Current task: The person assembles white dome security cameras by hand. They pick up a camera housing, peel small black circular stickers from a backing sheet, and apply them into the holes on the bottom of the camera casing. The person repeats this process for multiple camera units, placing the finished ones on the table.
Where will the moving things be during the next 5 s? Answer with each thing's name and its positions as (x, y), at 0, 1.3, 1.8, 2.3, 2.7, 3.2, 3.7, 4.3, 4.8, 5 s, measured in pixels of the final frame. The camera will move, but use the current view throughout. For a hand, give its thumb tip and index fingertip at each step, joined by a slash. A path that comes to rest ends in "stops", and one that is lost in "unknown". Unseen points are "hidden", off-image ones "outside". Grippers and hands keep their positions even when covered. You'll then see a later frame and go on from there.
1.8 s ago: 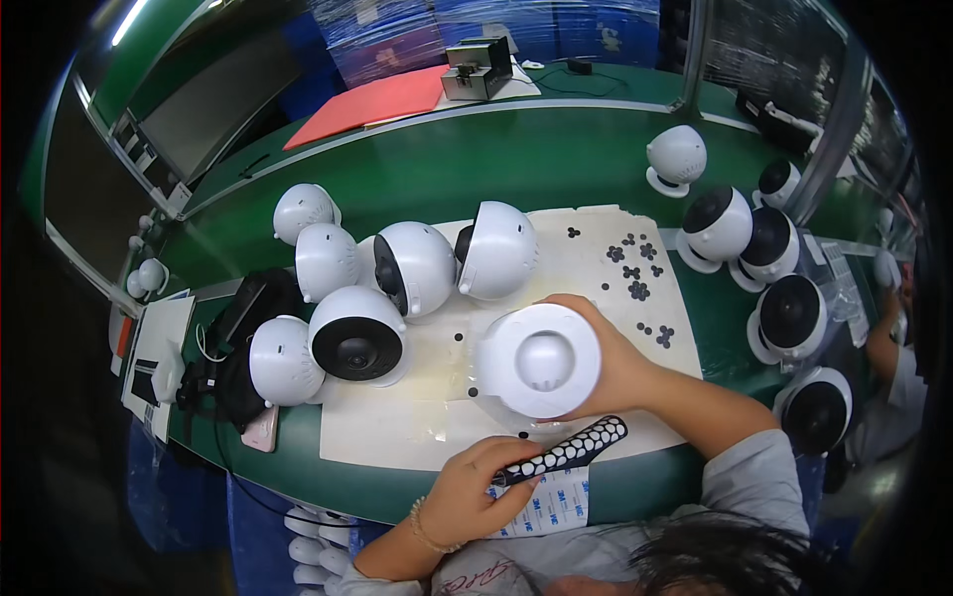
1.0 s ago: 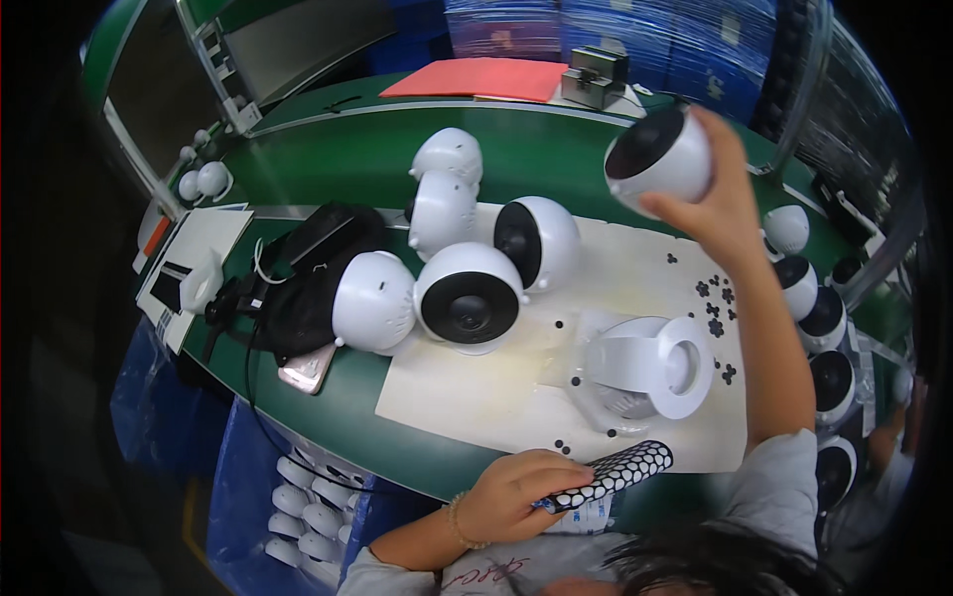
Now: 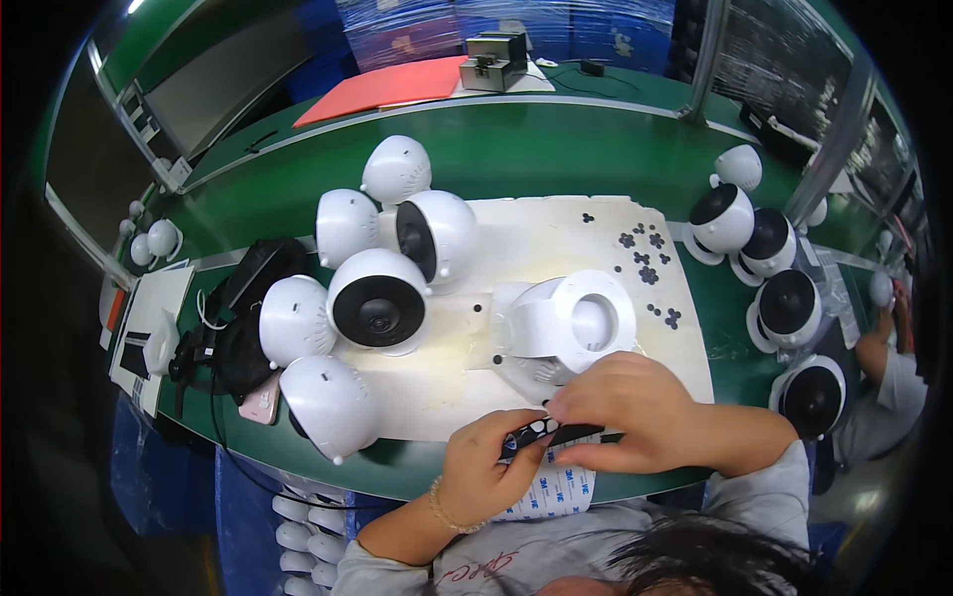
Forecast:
black dot sticker sheet: (554, 435) (568, 418) (562, 430) (587, 412) (581, 419) (582, 420) (575, 424) (570, 430) (574, 424) (581, 417)
left hand: (539, 446)/(539, 415) (563, 429)/(550, 421) (549, 442)/(539, 427) (564, 436)/(549, 422) (551, 445)/(544, 429) (551, 448)/(547, 427) (554, 447)/(548, 428) (558, 439)/(538, 422) stops
right hand: (570, 450)/(557, 410) (581, 420)/(568, 392) (581, 463)/(560, 437) (625, 299)/(636, 222) (623, 311)/(628, 246) (592, 313)/(585, 247) (598, 343)/(588, 309) (586, 386)/(590, 377) (600, 412)/(597, 387) (599, 426)/(605, 415)

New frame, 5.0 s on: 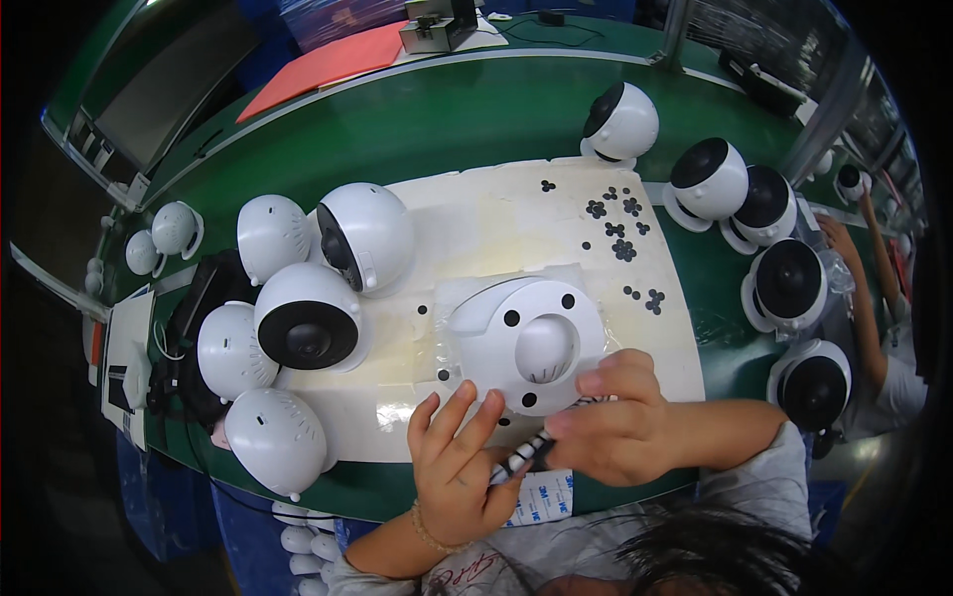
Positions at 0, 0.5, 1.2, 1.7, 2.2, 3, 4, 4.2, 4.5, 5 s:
white dome camera: (526, 343) (527, 340) (531, 341) (551, 98) (583, 93) stops
white dome camera: (619, 122) (619, 122) (619, 122) (619, 122) (713, 122) (471, 381) (525, 353) stops
black dot sticker sheet: (541, 443) (547, 435) (547, 435) (542, 446) (540, 443) (565, 477) (510, 444) (523, 445) (517, 449) (515, 440)
left hand: (517, 458)/(501, 448) (515, 457)/(497, 445) (514, 457)/(496, 451) (503, 474)/(491, 454) (501, 467)/(499, 433) (514, 516)/(533, 490) (487, 456)/(475, 444) (503, 462)/(491, 450) (498, 462)/(487, 455) (491, 456)/(474, 458)
right hand: (561, 457)/(565, 449) (595, 381)/(593, 371) (582, 382)/(572, 350) (529, 171)/(518, 153) (721, 154)/(714, 106) (565, 399)/(514, 290) (580, 448)/(569, 400) (588, 445)/(571, 403) (599, 447)/(591, 446) (597, 419)/(586, 406)

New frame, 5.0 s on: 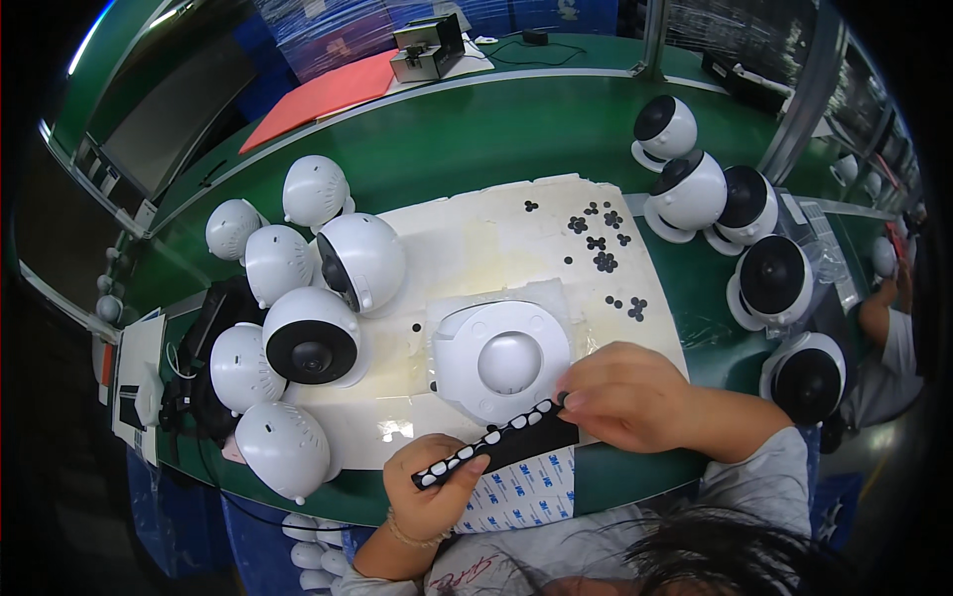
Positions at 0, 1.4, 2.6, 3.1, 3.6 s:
white dome camera: (502, 359) (499, 355) (478, 353) stops
black dot sticker sheet: (500, 441) (533, 443) (527, 450) (521, 451) (516, 452)
left hand: (481, 458)/(465, 460) (496, 473)/(503, 446) (501, 472)/(505, 445) (497, 468)/(502, 443) (496, 465)/(500, 445)
right hand: (577, 419)/(560, 405) (564, 329)/(565, 243) (524, 343)/(486, 282) (528, 409)/(526, 401) (528, 415)/(520, 400)

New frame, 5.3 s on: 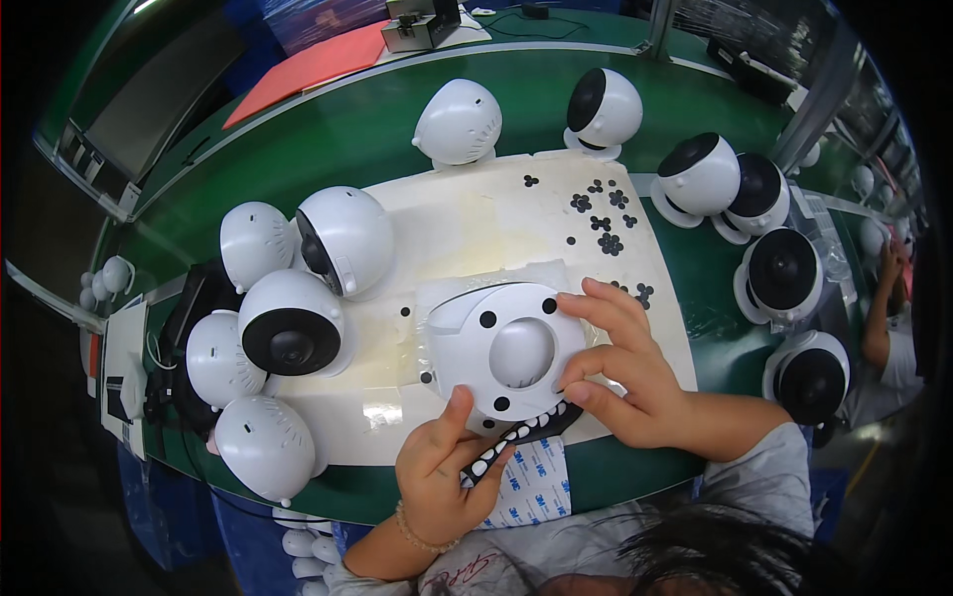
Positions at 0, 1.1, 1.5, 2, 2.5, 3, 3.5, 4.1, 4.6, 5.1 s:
white dome camera: (506, 350) (384, 91) (430, 100) (697, 97) stops
white dome camera: (603, 110) (603, 110) (603, 110) (700, 114) outside (427, 194) (419, 201) stops
white dome camera: (457, 124) (457, 124) (457, 124) (457, 124) (457, 124) (457, 124) (658, 107) (662, 60) (510, 333) (508, 338)
black dot sticker sheet: (524, 437) (533, 460) (516, 436) (543, 428) (543, 428) (572, 439) (534, 443) (529, 449) (509, 449) (497, 458)
left hand: (496, 454)/(490, 439) (495, 491)/(495, 462) (493, 466)/(469, 417) (600, 199)/(585, 122) (613, 266)/(586, 229) (552, 496)/(551, 420) (491, 455)/(498, 399) (490, 460)/(500, 416) (467, 453)/(450, 433) (488, 461)/(477, 434)
right hand: (573, 392)/(570, 384) (486, 194)/(474, 176) (473, 181)/(465, 174) (686, 109)/(711, 95) outside (452, 197)/(469, 154) (606, 148)/(622, 135) (671, 55)/(664, 37) (548, 294)/(532, 266) (555, 440)/(538, 416)

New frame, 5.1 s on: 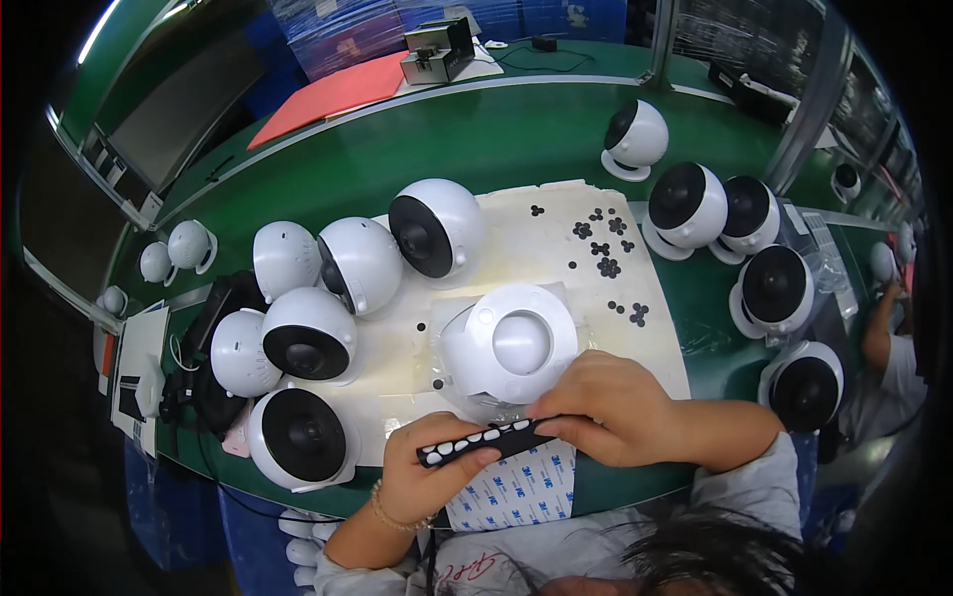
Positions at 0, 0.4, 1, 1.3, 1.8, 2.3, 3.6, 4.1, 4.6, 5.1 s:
black dot sticker sheet: (494, 440) (496, 429) (484, 438) (508, 422) (520, 427) (516, 429) (507, 434) (510, 436) (511, 431) (508, 428)
left hand: (490, 458)/(481, 432) (480, 448)/(475, 430) (488, 453)/(482, 438) (493, 453)/(488, 433) (490, 466)/(495, 445) (491, 466)/(495, 445) (499, 466)/(505, 440) (498, 461)/(502, 441) (501, 453)/(502, 433) (514, 460)/(502, 441)
right hand: (550, 435)/(533, 411) (576, 427)/(562, 421) (534, 463)/(497, 450) (556, 474)/(523, 468) (559, 316)/(543, 229) (558, 325)/(545, 264) (543, 381)/(536, 361) (538, 405)/(540, 399) (546, 408)/(538, 395) (537, 449)/(530, 430)

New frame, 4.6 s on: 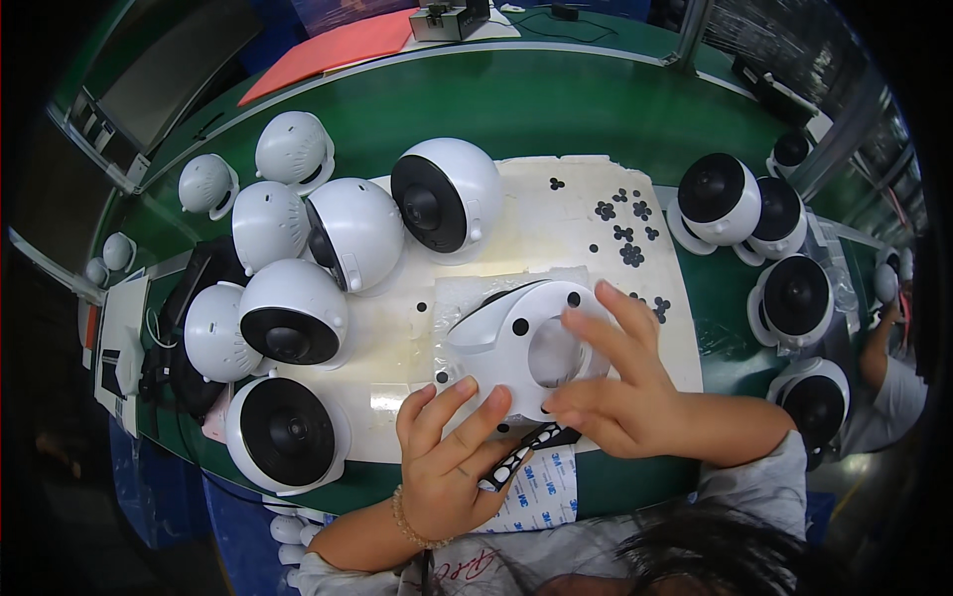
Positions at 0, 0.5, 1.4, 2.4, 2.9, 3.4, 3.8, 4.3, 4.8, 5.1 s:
white dome camera: (524, 349) (529, 347) (535, 348) (532, 348) (572, 318) (619, 111) (659, 117) stops
white dome camera: (293, 149) (293, 149) (293, 149) (293, 149) (293, 149) (293, 149) (510, 71) (534, 342) stops
black dot sticker sheet: (529, 447) (529, 452) (541, 441) (537, 445) (548, 454) (542, 446) (548, 448) (530, 447) (511, 450) (512, 450)
left hand: (506, 457)/(510, 437) (521, 466)/(511, 446) (508, 461)/(505, 438) (508, 460)/(502, 438) (511, 479)/(512, 457) (526, 474)/(526, 431) (525, 475)/(534, 439) (502, 468)/(504, 443) (481, 463)/(473, 444) (475, 464)/(471, 445)
right hand: (565, 416)/(557, 401) (552, 461)/(548, 444) (604, 385)/(602, 377) (601, 389)/(607, 370) (630, 318)/(610, 300) (581, 173)/(581, 161) (519, 141)/(523, 120) (599, 282)/(581, 274) (581, 449)/(581, 392) (599, 438)/(594, 408)

